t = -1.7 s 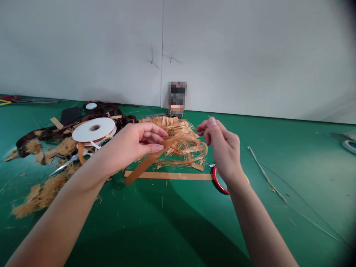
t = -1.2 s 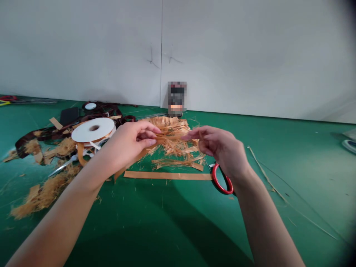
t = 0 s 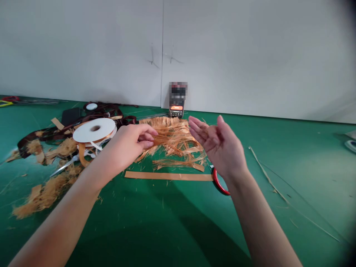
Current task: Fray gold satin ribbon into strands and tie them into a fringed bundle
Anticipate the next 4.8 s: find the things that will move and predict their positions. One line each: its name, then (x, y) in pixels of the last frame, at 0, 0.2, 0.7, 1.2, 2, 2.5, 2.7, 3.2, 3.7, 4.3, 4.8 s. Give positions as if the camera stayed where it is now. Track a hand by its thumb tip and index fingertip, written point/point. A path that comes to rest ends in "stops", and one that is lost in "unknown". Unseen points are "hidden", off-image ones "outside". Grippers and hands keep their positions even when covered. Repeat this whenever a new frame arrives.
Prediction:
tuft of gold threads: (204, 131) (200, 134) (199, 138) (205, 133) (213, 122) (199, 142) (193, 153) (215, 117) (201, 129) (201, 140) (213, 129)
left hand: (152, 141)/(157, 138) (152, 138)/(156, 135) (154, 140)/(159, 136) (150, 138)/(153, 135) (152, 143)/(156, 140) (151, 135)/(153, 131) (152, 138)/(155, 134) (151, 142)/(155, 140) (153, 142)/(156, 140) (156, 137)/(157, 133) (158, 137)/(159, 132)
right hand: (218, 115)/(218, 144) (219, 113)/(202, 136) (204, 129)/(181, 131) (212, 134)/(209, 135) (206, 124)/(207, 143) (198, 128)/(187, 145) (187, 153)/(193, 171) (201, 138)/(195, 119) (204, 124)/(191, 127) (205, 135)/(189, 139) (208, 125)/(211, 142)

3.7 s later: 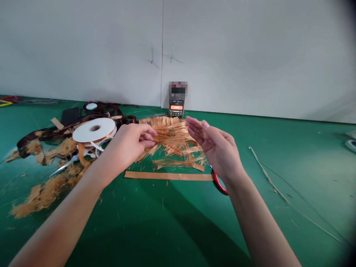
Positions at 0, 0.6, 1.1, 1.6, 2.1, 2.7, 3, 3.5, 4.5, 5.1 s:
gold satin ribbon piece with frayed end: (156, 139) (157, 134) (159, 134) (162, 139) (157, 135) (158, 136) (161, 139) (159, 139) (155, 135) (152, 151)
tuft of gold threads: (201, 128) (201, 139) (213, 128) (223, 118) (220, 124) (215, 126) (219, 120) (212, 127) (225, 126) (231, 120)
left hand: (153, 142)/(156, 140) (156, 136)/(157, 132) (157, 137)/(158, 132) (162, 141)/(164, 137) (154, 137)/(156, 133) (156, 138)/(158, 134) (160, 142)/(162, 138) (157, 141)/(159, 139) (152, 138)/(153, 137) (160, 144)/(165, 143)
right hand: (204, 123)/(191, 127) (205, 135)/(189, 139) (208, 124)/(211, 142) (200, 135)/(202, 124) (235, 108)/(229, 137) (223, 117)/(217, 125) (208, 132)/(213, 103) (221, 114)/(221, 142) (243, 112)/(227, 120) (205, 128)/(209, 139)

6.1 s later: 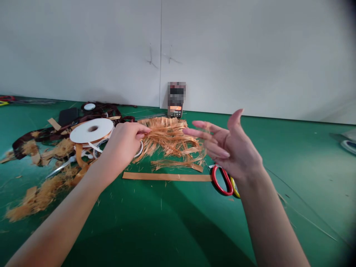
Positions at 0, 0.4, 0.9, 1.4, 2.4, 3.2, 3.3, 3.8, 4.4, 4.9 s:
gold satin ribbon piece with frayed end: (150, 134) (149, 132) (159, 147) (156, 142) (160, 158) (158, 140) (158, 138) (161, 137) (153, 149) (153, 155)
tuft of gold threads: (207, 135) (196, 166) (204, 126) (198, 135) (195, 135) (176, 137) (178, 136) (205, 126) (208, 132) (214, 121)
left hand: (143, 133)/(151, 133) (141, 131)/(148, 130) (154, 145)/(161, 148) (147, 139)/(157, 144) (145, 152)/(164, 159) (167, 138)/(160, 134) (165, 139)/(158, 134) (160, 135)/(166, 132) (154, 142)/(161, 142) (156, 150)/(164, 148)
right hand: (232, 107)/(197, 127) (192, 143)/(180, 176) (191, 141)/(184, 130) (193, 145)/(201, 156) (196, 138)/(185, 143) (171, 154)/(160, 134) (171, 151)/(163, 136) (196, 142)/(188, 127) (214, 121)/(202, 135) (196, 132)/(194, 138)

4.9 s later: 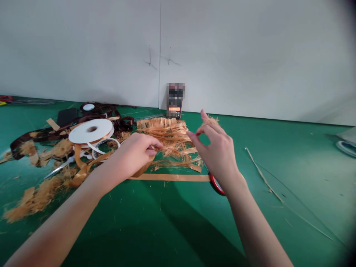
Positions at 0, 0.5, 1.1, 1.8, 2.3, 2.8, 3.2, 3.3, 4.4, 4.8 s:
gold satin ribbon piece with frayed end: (152, 156) (148, 145) (157, 146) (157, 149) (152, 145) (160, 151) (166, 162) (166, 163) (159, 159) (164, 182)
tuft of gold threads: (212, 122) (213, 134) (214, 132) (203, 132) (186, 149) (200, 139) (209, 123) (199, 126) (187, 148) (192, 144)
left hand: (155, 150)/(163, 149) (146, 139)/(155, 140) (147, 140)/(157, 143) (151, 144)/(159, 147) (145, 138)/(156, 141) (149, 143)/(158, 147) (152, 152)/(168, 157) (153, 151)/(169, 157) (149, 153)/(160, 156) (156, 168)/(164, 175)
right hand: (195, 133)/(193, 139) (219, 125)/(218, 148) (202, 145)/(192, 132) (207, 122)/(213, 147) (186, 149)/(178, 153) (209, 127)/(202, 144) (197, 138)/(196, 114) (189, 142)/(186, 129) (187, 142)/(194, 161) (185, 162)/(178, 149)

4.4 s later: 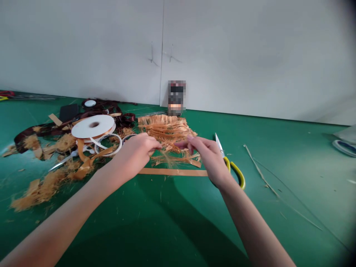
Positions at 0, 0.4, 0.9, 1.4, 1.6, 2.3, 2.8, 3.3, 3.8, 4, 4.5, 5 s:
gold satin ribbon piece with frayed end: (161, 153) (166, 174) (166, 167) (161, 163) (161, 168) (164, 168) (159, 168) (157, 163) (161, 167) (157, 162) (159, 164) (157, 161)
tuft of gold threads: (188, 142) (193, 138) (191, 142) (194, 153) (200, 146) (191, 149) (196, 160) (189, 158) (194, 144) (186, 154) (191, 149) (176, 176)
left hand: (151, 147)/(162, 150) (158, 160)/(166, 168) (158, 155)/(167, 159) (151, 157)/(162, 160) (155, 160)/(163, 165) (159, 161)/(165, 166) (151, 161)/(161, 164) (146, 159)/(160, 160) (149, 160)/(161, 163) (145, 158)/(160, 161) (146, 162)/(161, 164) (148, 158)/(161, 161)
right hand: (189, 136)/(194, 154) (186, 155)/(179, 143) (187, 158)/(179, 135) (201, 147)/(202, 166) (203, 150)/(191, 143) (194, 160)/(182, 148) (201, 151)/(204, 171) (180, 166)/(182, 172) (189, 166)/(183, 139) (188, 167)/(176, 161) (189, 172)/(184, 141) (189, 184)/(182, 194)

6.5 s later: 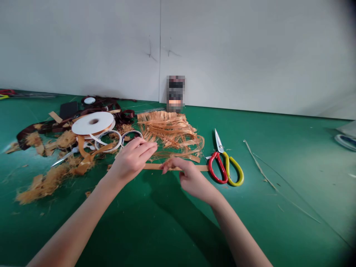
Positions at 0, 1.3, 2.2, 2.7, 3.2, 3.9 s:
gold satin ribbon piece with frayed end: (154, 151) (159, 155) (158, 166) (157, 156) (158, 163) (163, 156)
tuft of gold threads: (169, 163) (191, 143) (179, 162) (190, 146) (189, 141) (196, 147)
left hand: (149, 150)/(159, 149) (152, 150)/(165, 153) (155, 150)/(168, 154) (152, 149)/(165, 152) (155, 151)/(166, 154) (156, 158)/(163, 142)
right hand: (186, 179)/(164, 173) (197, 166)/(179, 146) (188, 174)/(168, 176) (200, 167)/(179, 153) (192, 161)/(179, 136) (185, 151)/(190, 155)

